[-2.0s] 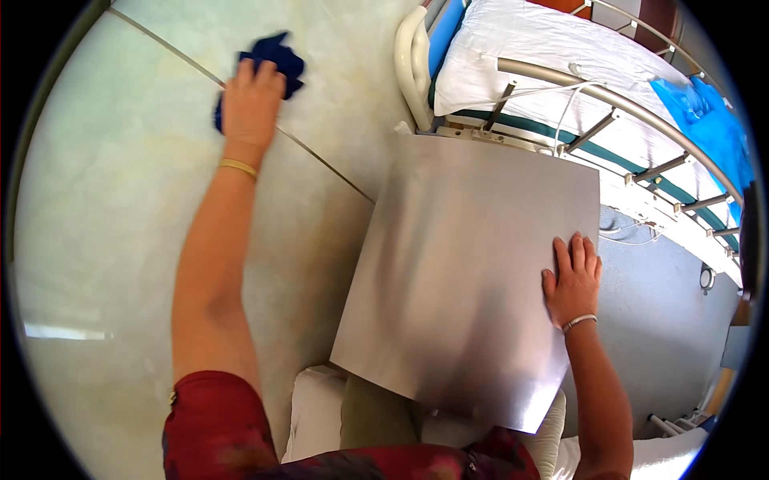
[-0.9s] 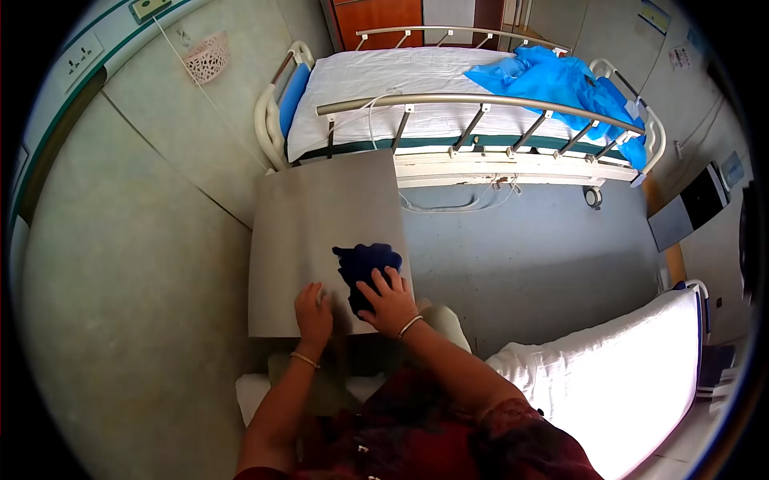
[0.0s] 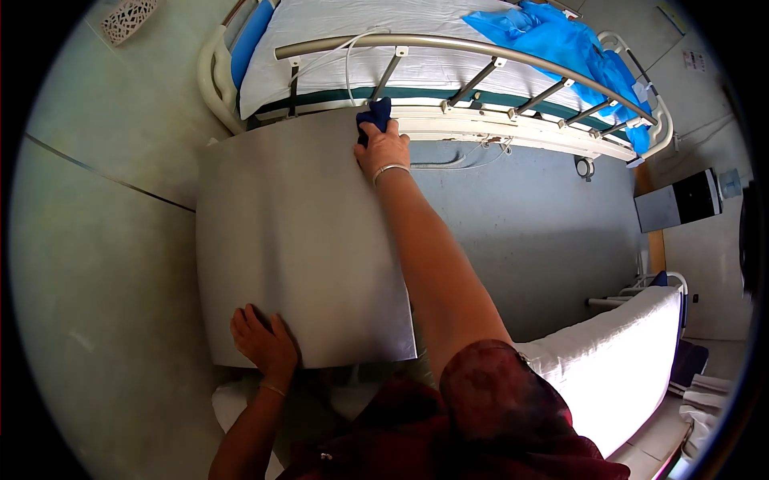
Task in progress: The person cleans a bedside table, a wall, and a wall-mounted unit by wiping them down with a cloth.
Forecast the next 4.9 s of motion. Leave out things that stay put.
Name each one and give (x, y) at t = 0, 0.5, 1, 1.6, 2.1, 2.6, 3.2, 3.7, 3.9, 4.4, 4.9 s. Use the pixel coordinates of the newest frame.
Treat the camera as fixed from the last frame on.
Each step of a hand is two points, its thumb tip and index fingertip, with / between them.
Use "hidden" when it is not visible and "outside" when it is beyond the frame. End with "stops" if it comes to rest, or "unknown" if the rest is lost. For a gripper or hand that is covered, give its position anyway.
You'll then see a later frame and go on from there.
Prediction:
dark blue cloth: (375, 120) (389, 153) (411, 302) (407, 312) (405, 312) (297, 322) (289, 210) (363, 319) (367, 288) (382, 122) (390, 208)
left hand: (271, 318)/(248, 308) (272, 320)/(245, 309) (273, 321)/(247, 315) (268, 325)/(249, 312) (265, 329)/(255, 317) (202, 330)/(215, 335) (201, 332)/(213, 333) (200, 333)/(212, 335) (206, 328)/(215, 334) (204, 327)/(212, 332) (200, 330)/(210, 334)
right hand: (358, 151)/(362, 130) (364, 173)/(393, 142) (384, 327)/(412, 290) (390, 324)/(407, 303) (387, 328)/(398, 305) (301, 366)/(275, 345) (285, 243)/(281, 217) (363, 355)/(357, 335) (369, 319)/(364, 296) (369, 133)/(381, 115) (376, 224)/(388, 198)

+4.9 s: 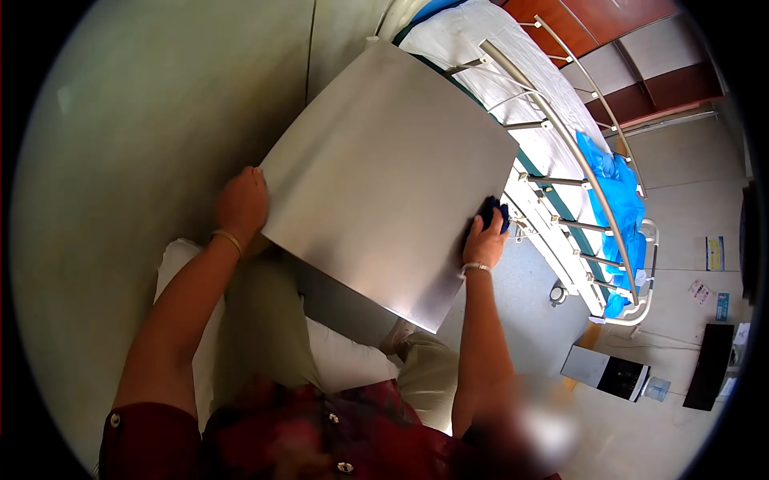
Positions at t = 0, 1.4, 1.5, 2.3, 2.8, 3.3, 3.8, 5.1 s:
dark blue cloth: (494, 216) (407, 51) (376, 50) (318, 216) (465, 189) (344, 170) (488, 177) (475, 154)
left hand: (258, 169)/(256, 182) (261, 174)/(258, 174) (260, 172)/(259, 172) (265, 173)/(253, 149) (271, 165)/(259, 179) stops
right hand: (477, 217)/(497, 208) (379, 63)/(385, 45) (351, 68)/(352, 51) (308, 271)/(302, 255) (434, 204)/(450, 185) (313, 212)/(314, 190) (464, 188)/(480, 174) (451, 166)/(464, 151)

